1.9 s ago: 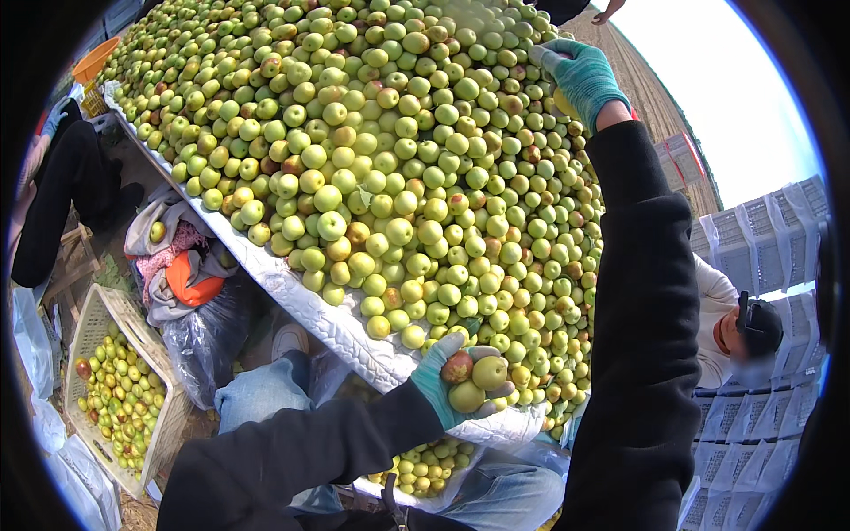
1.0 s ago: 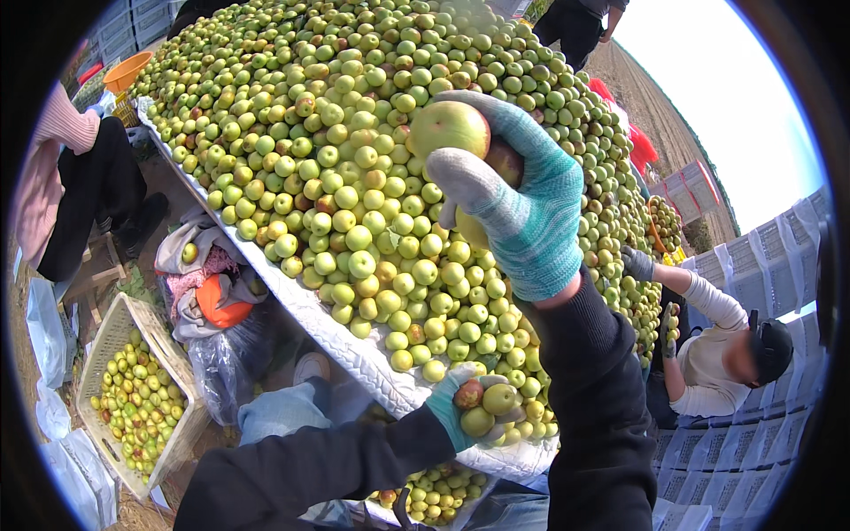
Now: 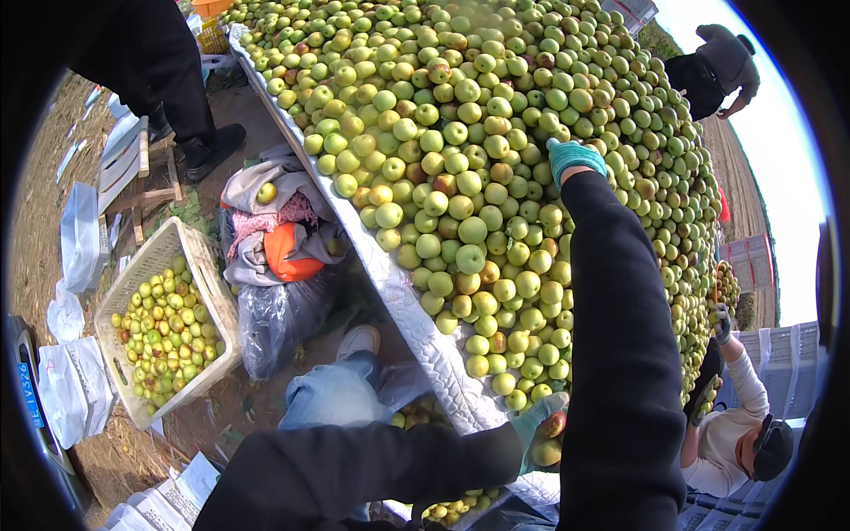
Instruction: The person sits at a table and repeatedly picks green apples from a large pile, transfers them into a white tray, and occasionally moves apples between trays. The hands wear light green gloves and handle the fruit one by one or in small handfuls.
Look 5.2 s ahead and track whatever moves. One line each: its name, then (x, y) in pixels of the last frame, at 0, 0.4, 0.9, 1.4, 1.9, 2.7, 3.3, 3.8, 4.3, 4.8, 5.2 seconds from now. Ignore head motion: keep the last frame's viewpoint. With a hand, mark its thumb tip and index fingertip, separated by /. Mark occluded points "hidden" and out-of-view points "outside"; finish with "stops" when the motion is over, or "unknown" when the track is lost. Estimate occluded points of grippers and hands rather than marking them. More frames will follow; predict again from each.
red-blushed apple: (552, 423) (510, 431) (473, 430) hidden hidden (458, 446) (459, 431) (451, 464) (443, 462) (448, 489) (427, 470)
yellow-green apple: (546, 451) (510, 461) (476, 449) (473, 438) (470, 449) (460, 463) (454, 455) (433, 482) (427, 484) (431, 504) (408, 482)
green apple: (553, 437) (539, 443) (501, 438) hidden hidden (482, 457) (486, 444) (475, 499) (499, 464) hidden hidden
green apple: hidden (541, 463) (506, 446) hidden hidden (488, 463) (479, 456) (456, 479) (451, 481) (451, 504) (480, 475)
handful of green and red apples: (626, 317) (613, 344) (467, 494) (471, 449) (483, 469) (484, 483) hidden hidden hidden hidden hidden
left hand: (566, 392)/(587, 417) (516, 395)/(549, 422) (493, 418)/(474, 433) (501, 436)/(499, 445) (492, 452)/(496, 445) (485, 436)/(479, 449) (478, 434)/(494, 435) (473, 454)/(474, 463) (463, 448)/(465, 471) (462, 475)/(464, 490) (441, 455)/(434, 472)
right hand: (553, 150)/(560, 143) (641, 317)/(594, 299) (457, 498)/(474, 486) (467, 448)/(481, 432) (467, 467)/(488, 458) (468, 483)/(492, 476) (456, 464)/(476, 453) (480, 510)/(485, 482) (500, 461)/(514, 454) (438, 509)/(470, 490) (472, 475)/(487, 463)

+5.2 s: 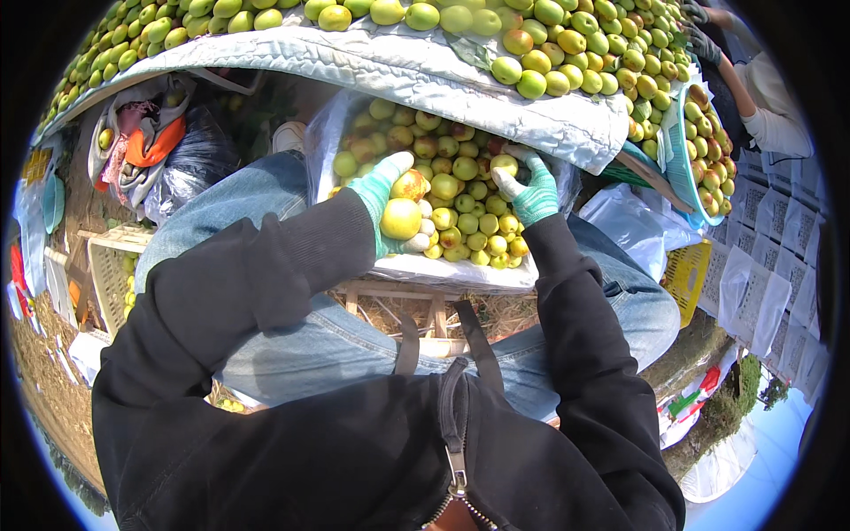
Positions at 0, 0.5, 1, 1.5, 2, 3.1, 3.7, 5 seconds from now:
red-blushed apple: (409, 186) (446, 209) hidden hidden hidden hidden hidden hidden
yellow-green apple: (400, 219) (416, 240) (412, 251) (431, 251) (458, 229) hidden hidden hidden
left hand: (406, 154)/(423, 184) (435, 224)/(443, 216) (421, 209)/(438, 236) (419, 204)/(439, 217) (427, 244)/(433, 251) (452, 288)/(453, 297) (488, 161)/(495, 179) outside
right hand: (491, 172)/(502, 150) (457, 225)/(467, 181) (532, 171)/(550, 155) (451, 258)/(461, 219) (451, 247)/(464, 208) (484, 208)/(496, 184) (508, 38)/(512, 24) unknown

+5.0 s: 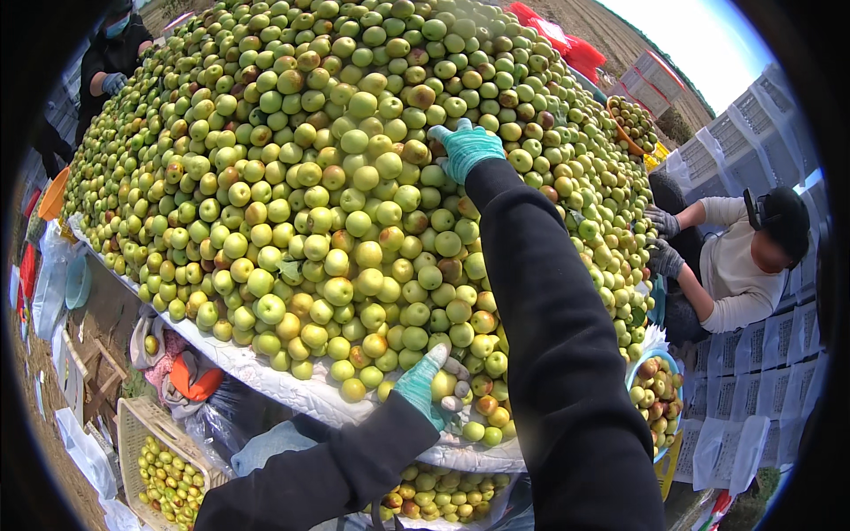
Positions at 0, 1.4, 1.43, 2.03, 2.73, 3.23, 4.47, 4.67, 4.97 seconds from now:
red and yellow apple: (442, 385) (458, 390) (460, 388) (460, 417) (458, 422) (447, 413) (451, 435) (451, 439) (450, 443)
red-blushed apple: hidden (492, 314) (473, 350) (473, 384) (469, 389) (458, 382) (449, 401) (448, 404) (454, 410)
left hand: (442, 348)/(453, 369) (454, 347)/(477, 342) (453, 345)/(477, 331) (470, 371)/(483, 365) (468, 376)/(477, 370) (453, 367)/(465, 365) (412, 380)/(458, 352) (447, 362)/(487, 362) (448, 382)/(477, 385)
right hand: (445, 160)/(438, 132) (503, 241)/(511, 224) (491, 263)/(497, 242) (484, 222)/(496, 224) (492, 158)/(495, 158) (503, 210)/(496, 204) (423, 428)/(431, 384) (489, 349)/(492, 314) (545, 252)/(550, 226)

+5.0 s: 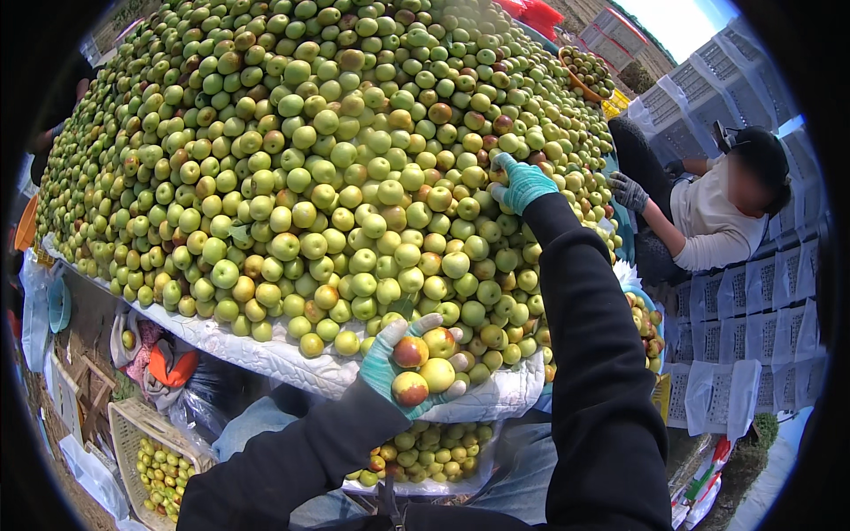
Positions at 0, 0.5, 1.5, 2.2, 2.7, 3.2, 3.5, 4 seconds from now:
red and yellow apple: (410, 389) (402, 397) (292, 466) outside outside outside (385, 521) (383, 524)
red-blushed apple: (410, 353) (405, 358) (281, 442) (413, 526) (408, 528) (399, 514) (398, 498) (397, 501)
yellow-green apple: (437, 374) (429, 380) (313, 447) outside outside outside (407, 516) (402, 518)
green apple with red patch: (438, 344) (433, 349) (309, 431) (425, 528) (420, 530) (416, 516) (420, 498) (449, 433)
reddish apples: hidden (498, 116) (451, 424) (434, 443) (452, 449) (492, 418) hidden hidden
left hand: (400, 323)/(431, 326) (391, 331)/(426, 332) (268, 432)/(303, 413) (419, 520)/(432, 518) (415, 521)/(429, 522) (408, 502)/(427, 498) (400, 485)/(424, 482) (397, 487)/(418, 494)
right hand: (495, 191)/(498, 167) (495, 131)/(501, 118) (444, 435)/(458, 415) (430, 453)/(438, 432) (443, 462)/(453, 436) (487, 414)/(498, 398) (472, 450)/(476, 432) (436, 444)/(448, 422)

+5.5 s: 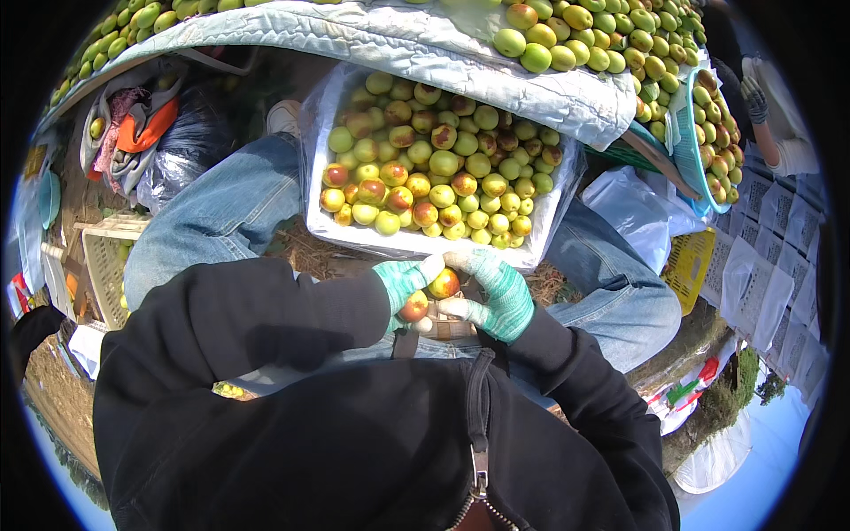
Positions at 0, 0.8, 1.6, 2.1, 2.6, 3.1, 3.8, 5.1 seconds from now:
red and yellow apple: (413, 305) (430, 278) (66, 455) hidden hidden hidden hidden hidden
left hand: (432, 259)/(443, 281) (420, 236)/(443, 254) (478, 246)/(481, 252) (538, 223)/(541, 230) (526, 59)/(537, 68) unknown
right hand: (452, 298)/(457, 257) (448, 298)/(455, 255) (105, 444)/(51, 386) outside unknown

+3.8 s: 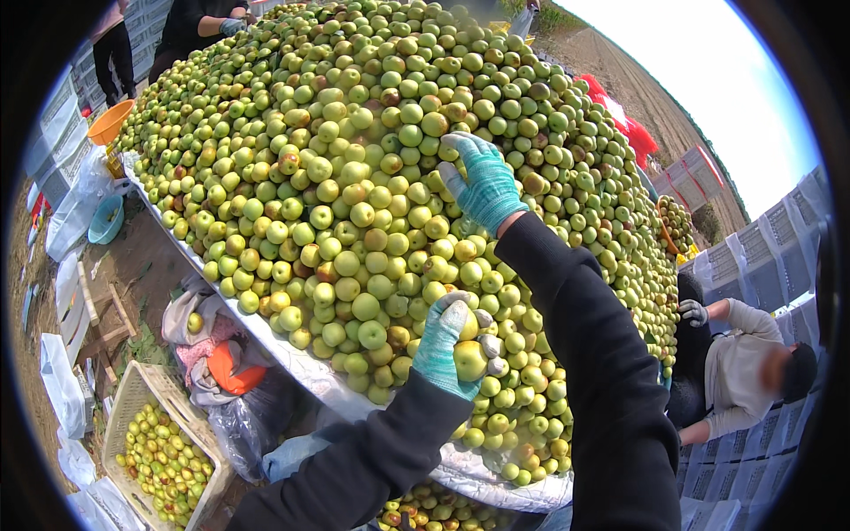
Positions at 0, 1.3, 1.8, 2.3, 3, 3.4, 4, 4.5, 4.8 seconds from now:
yellow-green apple: (467, 360) (471, 373) (478, 383) (488, 388) (498, 402) (508, 422) (515, 453) (497, 462) (497, 475)
yellow-green apple: (462, 323) hidden (474, 352) (479, 354) (493, 370) (505, 390) (514, 424) (508, 439) (496, 470)
yellow-green apple: hidden hidden (570, 257) (508, 360) (519, 378) (531, 399) (536, 434) (514, 446) (510, 463)
handful of red-green apples: hidden hidden hidden (532, 151) (573, 247) (593, 313) (625, 344) (684, 501) (641, 490)
left hand: (453, 309)/(462, 297) (463, 327)/(466, 328) (466, 332)/(482, 335) (463, 327)/(502, 338) (481, 346)/(516, 358) (498, 367)/(528, 380) (514, 402)/(535, 414) (506, 415)/(526, 432) (504, 440)/(516, 451)
right hand: (439, 174)/(443, 147) (493, 176)/(499, 154) (550, 258)/(565, 244) (527, 165)/(532, 142) (500, 306)/(496, 274) (587, 291)/(581, 283) (642, 336)/(622, 317) (702, 493)/(690, 490) (657, 493)/(646, 488)

